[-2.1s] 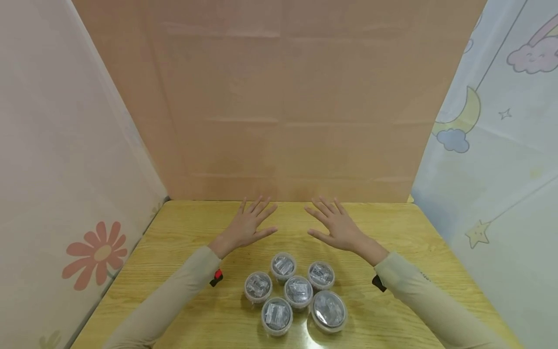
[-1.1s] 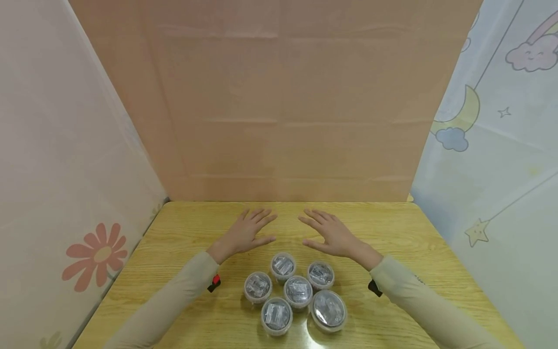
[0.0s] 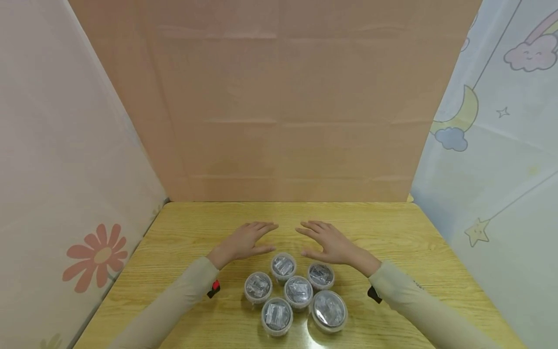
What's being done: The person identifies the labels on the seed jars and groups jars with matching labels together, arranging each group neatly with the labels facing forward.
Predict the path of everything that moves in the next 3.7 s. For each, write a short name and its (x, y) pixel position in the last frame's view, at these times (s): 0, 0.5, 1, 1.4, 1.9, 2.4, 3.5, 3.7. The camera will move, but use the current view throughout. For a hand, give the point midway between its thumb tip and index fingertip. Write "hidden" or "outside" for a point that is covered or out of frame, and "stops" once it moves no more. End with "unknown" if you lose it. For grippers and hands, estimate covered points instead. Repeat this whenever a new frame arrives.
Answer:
left hand: (280, 239) (281, 246) (280, 252) (280, 255) (281, 259) (281, 263) (281, 269) (281, 269)
right hand: (303, 243) (302, 247) (302, 253) (300, 256) (299, 261) (298, 264) (294, 267) (294, 268)

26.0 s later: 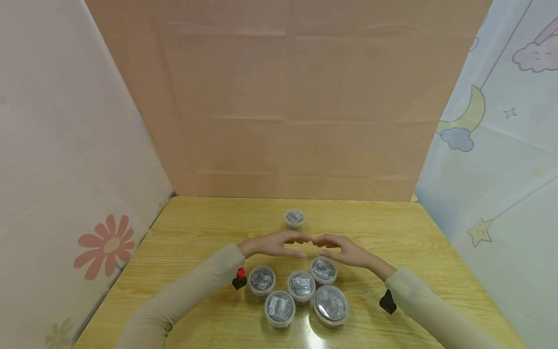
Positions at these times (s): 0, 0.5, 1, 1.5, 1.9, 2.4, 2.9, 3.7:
clear seed jar with purple label: (323, 270) (323, 270) (323, 270) (323, 270) (323, 271) (323, 271) (323, 270) (320, 259)
left hand: (312, 250) (315, 253) (316, 257) (318, 263) (318, 267) (319, 267) (319, 267) (317, 254)
right hand: (322, 250) (325, 254) (328, 258) (330, 264) (331, 269) (332, 272) (330, 271) (330, 258)

